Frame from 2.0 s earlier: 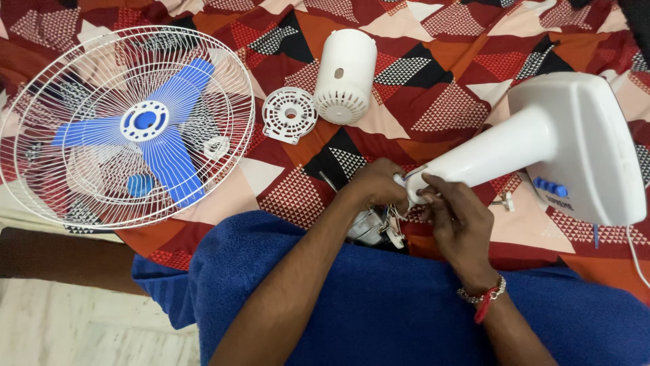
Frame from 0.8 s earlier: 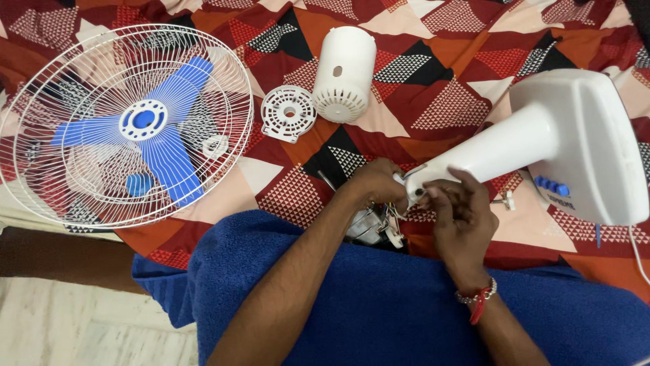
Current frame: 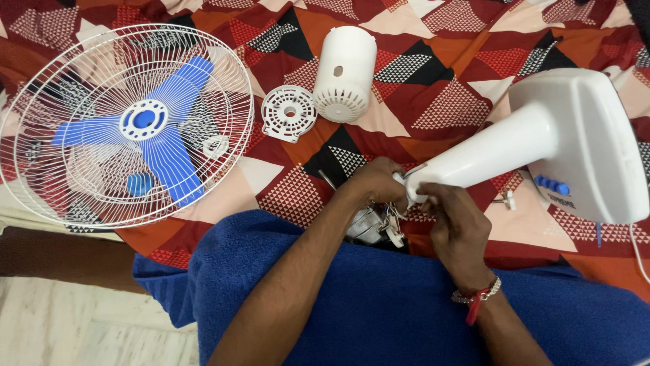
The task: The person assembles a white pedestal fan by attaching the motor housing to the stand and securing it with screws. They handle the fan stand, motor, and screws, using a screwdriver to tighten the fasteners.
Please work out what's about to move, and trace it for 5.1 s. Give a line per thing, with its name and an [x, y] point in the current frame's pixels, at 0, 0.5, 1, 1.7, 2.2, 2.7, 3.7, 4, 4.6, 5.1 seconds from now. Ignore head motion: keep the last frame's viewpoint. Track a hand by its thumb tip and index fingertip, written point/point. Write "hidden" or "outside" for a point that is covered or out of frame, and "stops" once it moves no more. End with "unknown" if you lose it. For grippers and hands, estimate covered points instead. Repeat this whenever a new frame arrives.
left hand: [402, 212]/[401, 177] [408, 209]/[409, 182] [402, 204]/[409, 178] [403, 204]/[409, 178] [402, 206]/[410, 178] [402, 201]/[409, 180] [398, 197]/[404, 191] [397, 196]/[400, 196] [399, 189]/[404, 194] [400, 189]/[401, 194]
right hand: [441, 198]/[425, 186] [433, 196]/[429, 179] [437, 198]/[434, 173] [438, 191]/[442, 171] [432, 195]/[429, 175] [434, 201]/[426, 180] [440, 204]/[437, 202] [435, 193]/[439, 199] [422, 205]/[420, 187] [425, 199]/[430, 188]

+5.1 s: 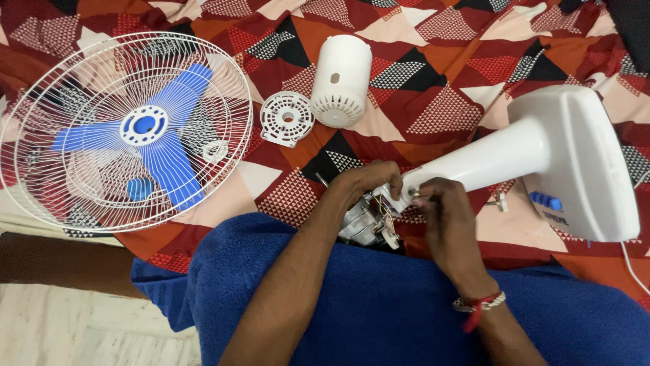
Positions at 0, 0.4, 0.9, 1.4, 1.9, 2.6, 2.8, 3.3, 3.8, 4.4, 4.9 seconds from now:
white fan stand with base: [532, 150] [528, 147] [518, 138] [510, 135] [537, 119] [527, 125] [530, 123] [542, 122] [540, 124] [538, 126] [527, 129]
fan motor with white bracket: [364, 220] [363, 220] [366, 217] [361, 218] [359, 221] [352, 217] [353, 214] [348, 186] [341, 166] [345, 199] [347, 200]
metal pivot pin: [416, 194] [443, 213] [460, 224] [460, 224] [460, 224] [460, 224] [460, 224] [460, 224] hidden hidden hidden
left hand: [397, 193]/[398, 197] [396, 189]/[394, 196] [395, 183]/[391, 185] [395, 210]/[371, 193] [392, 217]/[369, 190] [386, 217]/[379, 199] [386, 220]/[369, 200] [372, 195]/[367, 173] [364, 154]/[364, 150] [384, 201]/[362, 172] [383, 215]/[359, 179]
right hand: [421, 202]/[426, 191] [481, 179]/[466, 177] [518, 188]/[516, 180] [438, 187]/[424, 147] [476, 169]/[456, 132] [467, 182]/[445, 145] [469, 182]/[448, 142] [472, 176]/[457, 138] [464, 180]/[456, 141] [467, 183]/[452, 144] [461, 186]/[444, 153]

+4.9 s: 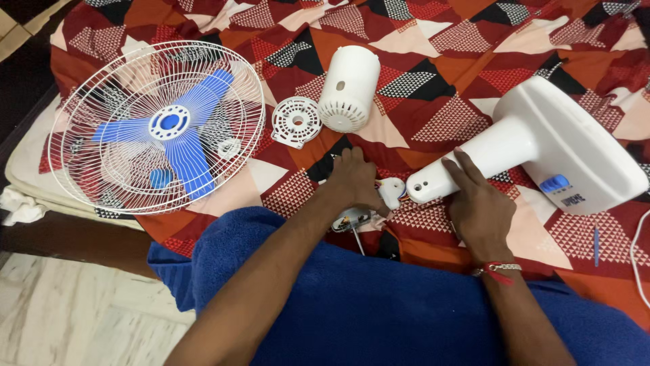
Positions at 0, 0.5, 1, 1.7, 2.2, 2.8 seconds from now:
white fan stand with base: [528, 141] [515, 140] [525, 140] [524, 141] [525, 144] [516, 144]
left hand: [384, 220]/[364, 184] [388, 224]/[367, 187] [394, 226]/[377, 184] [405, 202]/[381, 180] [406, 198]/[380, 186] [387, 206]/[390, 191]
right hand: [461, 195]/[445, 162] [439, 178]/[452, 188] [449, 168]/[452, 171] [449, 167]/[451, 172] [445, 168]/[450, 172] [441, 171]/[447, 171]

